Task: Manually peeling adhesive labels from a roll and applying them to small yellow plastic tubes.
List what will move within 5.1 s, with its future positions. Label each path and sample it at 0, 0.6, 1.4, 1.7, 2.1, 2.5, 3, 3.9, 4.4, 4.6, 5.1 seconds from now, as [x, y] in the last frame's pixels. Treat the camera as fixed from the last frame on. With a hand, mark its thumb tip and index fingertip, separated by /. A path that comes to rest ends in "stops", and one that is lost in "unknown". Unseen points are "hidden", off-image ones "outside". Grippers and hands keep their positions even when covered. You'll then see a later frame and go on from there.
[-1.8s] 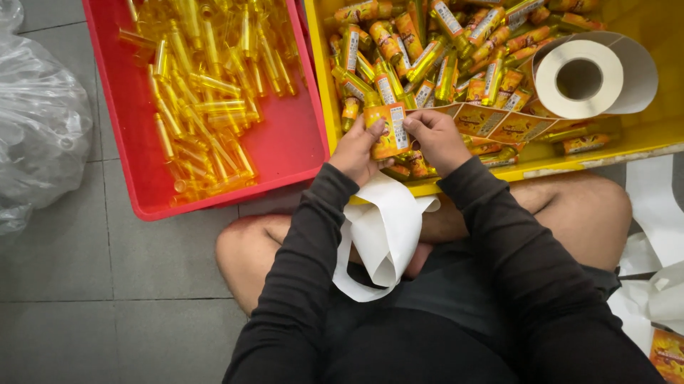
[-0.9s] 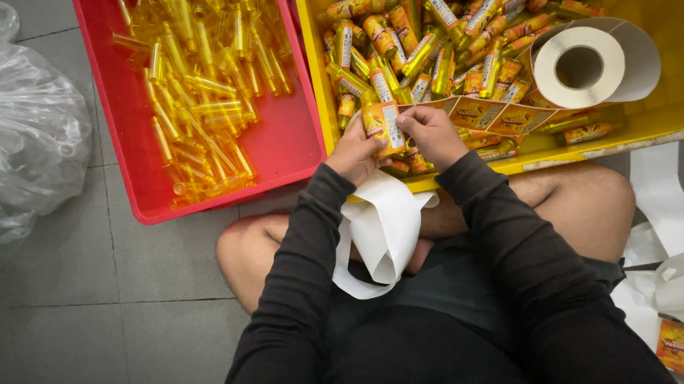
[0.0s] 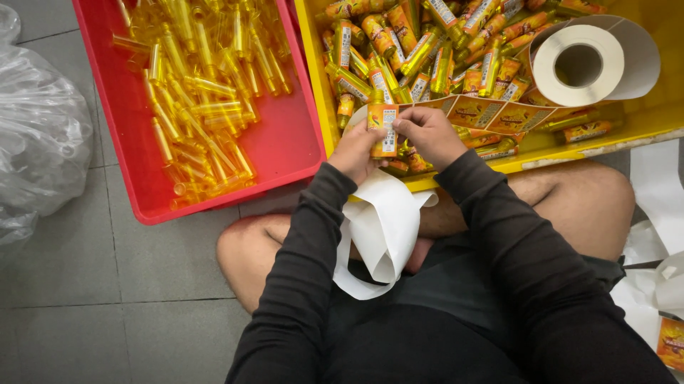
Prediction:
yellow plastic tube: [377, 123] [371, 123] [361, 107] [367, 108] [371, 113] [363, 116] [351, 147] [338, 135] [336, 123] [335, 129] [333, 132]
orange adhesive label: [384, 129] [373, 127] [359, 114] [361, 118] [363, 125] [357, 121] [349, 143] [338, 137] [341, 128] [339, 135] [333, 132]
orange adhesive label: hidden [397, 119] [393, 109] [395, 106] [395, 110] [389, 112] [392, 107] stops
label roll with trailing backing strip: [473, 112] [478, 112] [491, 97] [495, 89] [498, 90] [488, 100] [488, 108] [484, 104] [478, 96] [477, 99] [482, 104]
left hand: [382, 133]/[380, 117] [383, 136]/[375, 111] [379, 134]/[354, 103] [380, 135]/[359, 108] [371, 112]/[365, 108] [381, 136]/[358, 112] [366, 143]/[342, 124] [346, 136]/[333, 116] [339, 118]/[334, 98] [330, 121]/[336, 110] [361, 142]/[329, 110]
right hand: [398, 125]/[394, 127] [410, 109]/[404, 114] [416, 95]/[410, 105] [415, 95]/[409, 103] [414, 97]/[408, 106] [415, 96]/[412, 104] [412, 98]/[411, 108] stops

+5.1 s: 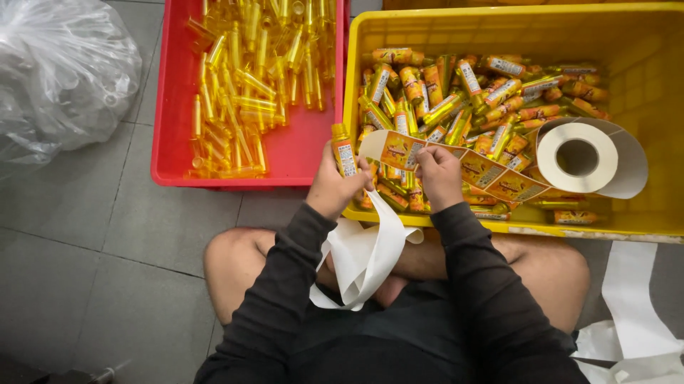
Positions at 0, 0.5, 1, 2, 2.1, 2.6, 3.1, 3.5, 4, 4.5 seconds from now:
yellow plastic tube: [344, 156] [343, 168] [357, 172] [387, 186] [388, 186] [432, 103] stops
orange adhesive label: [345, 159] [344, 173] [360, 178] [388, 193] [388, 193] hidden hidden hidden hidden hidden
orange adhesive label: [402, 151] [401, 152] [401, 152] [403, 154] [403, 154] [404, 152] [405, 179] [388, 189] [398, 207] [411, 233]
label roll with trailing backing strip: [480, 171] [482, 173] [481, 174] [480, 175] [480, 175] [491, 169] [491, 183] [479, 178] [465, 192] [487, 175]
left hand: [367, 174]/[347, 140] [361, 181]/[354, 164] [382, 202]/[371, 178] [398, 215]/[378, 179] [397, 217]/[379, 181] [368, 209]/[362, 182] [335, 237]/[331, 203] [280, 241]/[272, 203] [319, 297]/[307, 253] [375, 248]/[376, 231]
right hand: [420, 153]/[415, 159] [415, 158]/[410, 164] [414, 160]/[409, 164] [398, 177]/[391, 171] [397, 180]/[392, 172] [434, 141]/[448, 126] [420, 168]/[408, 155] [413, 177]/[410, 177] [398, 206]/[396, 199] [427, 215]/[431, 216]

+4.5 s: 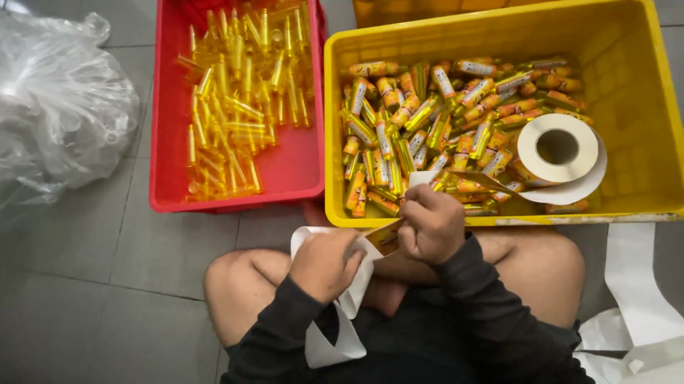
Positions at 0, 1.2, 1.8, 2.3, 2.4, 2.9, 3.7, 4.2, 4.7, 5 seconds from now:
orange adhesive label: [386, 237] hidden [390, 212] [389, 211] [388, 213] [395, 220] [378, 243] [434, 250] [512, 268] [417, 268]
label roll with trailing backing strip: [454, 176] [410, 184] [419, 184] [430, 175] [438, 173] [431, 184] [423, 204] [453, 195] [436, 192] [448, 188]
left hand: [360, 256]/[360, 239] [357, 232]/[363, 213] [367, 235]/[382, 212] [367, 237]/[381, 205] [368, 239]/[384, 211] [365, 246]/[379, 214] [340, 262]/[360, 239] [336, 280]/[360, 242] [386, 313]/[393, 259] [404, 313]/[406, 238]
right hand: [401, 219]/[406, 220] [378, 222]/[378, 207] [387, 216]/[382, 208] [390, 226]/[386, 210] [390, 220]/[385, 215] [399, 210]/[389, 220] [379, 239]/[374, 243] [446, 251]/[440, 256] [562, 290]/[549, 279] [405, 290]/[420, 258]

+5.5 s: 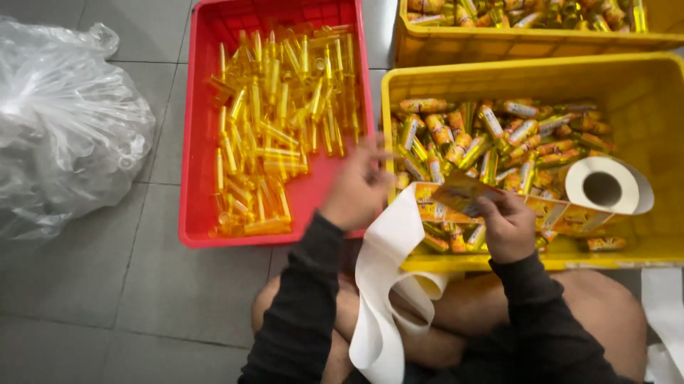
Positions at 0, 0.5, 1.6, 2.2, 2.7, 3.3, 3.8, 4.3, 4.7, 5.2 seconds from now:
orange adhesive label: [466, 194] [478, 194] [475, 179] [481, 182] [495, 177] [468, 176] [456, 177] [442, 185] [438, 188] [437, 188]
left hand: [388, 175]/[393, 153] [319, 162]/[299, 153] [307, 184]/[291, 178] [311, 160]/[295, 166] [414, 174]/[403, 146] [414, 181]/[404, 159] [406, 177]/[406, 156] [410, 178]/[409, 156] [405, 178]/[407, 158] [421, 186]/[415, 157]
right hand: [474, 201]/[473, 211] [485, 199]/[488, 200] [478, 195]/[484, 191] [482, 198]/[489, 196] [497, 197]/[509, 182] [471, 178]/[476, 171] [460, 181]/[465, 171] [441, 183]/[447, 176] [436, 186]/[443, 179] [435, 187]/[441, 178]

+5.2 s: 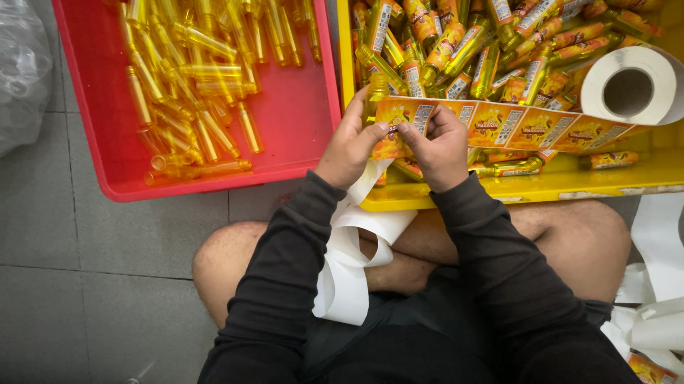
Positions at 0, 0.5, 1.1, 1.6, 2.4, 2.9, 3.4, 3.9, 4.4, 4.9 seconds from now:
orange adhesive label: [404, 127] [404, 127] [403, 124] [406, 119] [403, 119] [398, 126] [394, 123] [399, 115] [393, 116] [391, 117]
left hand: [382, 127]/[377, 83] [387, 128]/[379, 82] [387, 132]/[381, 82] [394, 152]/[373, 78] [394, 152]/[369, 80] [384, 109]/[382, 83] [364, 102]/[371, 90] [394, 136]/[376, 81] [391, 139]/[364, 81] [378, 107]/[376, 82]
right hand: [401, 126]/[410, 111] [401, 125]/[409, 112] [398, 125]/[407, 112] [405, 120]/[412, 110] [408, 115]/[412, 112] [404, 115]/[407, 121] [412, 112]/[411, 113] [419, 106]/[416, 103] [413, 109]/[415, 104] [409, 113]/[413, 105]

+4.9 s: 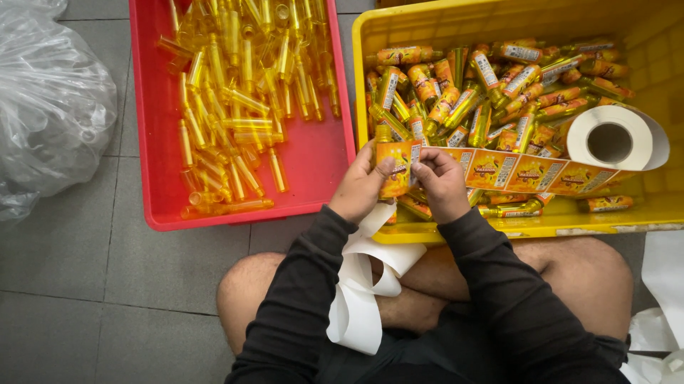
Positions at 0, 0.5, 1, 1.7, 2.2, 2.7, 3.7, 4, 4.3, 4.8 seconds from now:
yellow plastic tube: [385, 159] [386, 159] [383, 158] [372, 150] [375, 155] [366, 154] [365, 156] [368, 154] [356, 156] [365, 152]
orange adhesive label: [399, 167] [403, 165] [398, 163] [382, 155] [385, 158] [372, 158] [373, 163] [376, 159] [364, 162] [368, 162]
left hand: [387, 159]/[386, 139] [395, 175]/[385, 137] [401, 182]/[381, 135] [388, 174]/[372, 131] [390, 182]/[372, 135] [378, 174]/[363, 133] [361, 147]/[365, 135] [385, 181]/[361, 132] [363, 152]/[359, 136] [368, 159]/[359, 131]

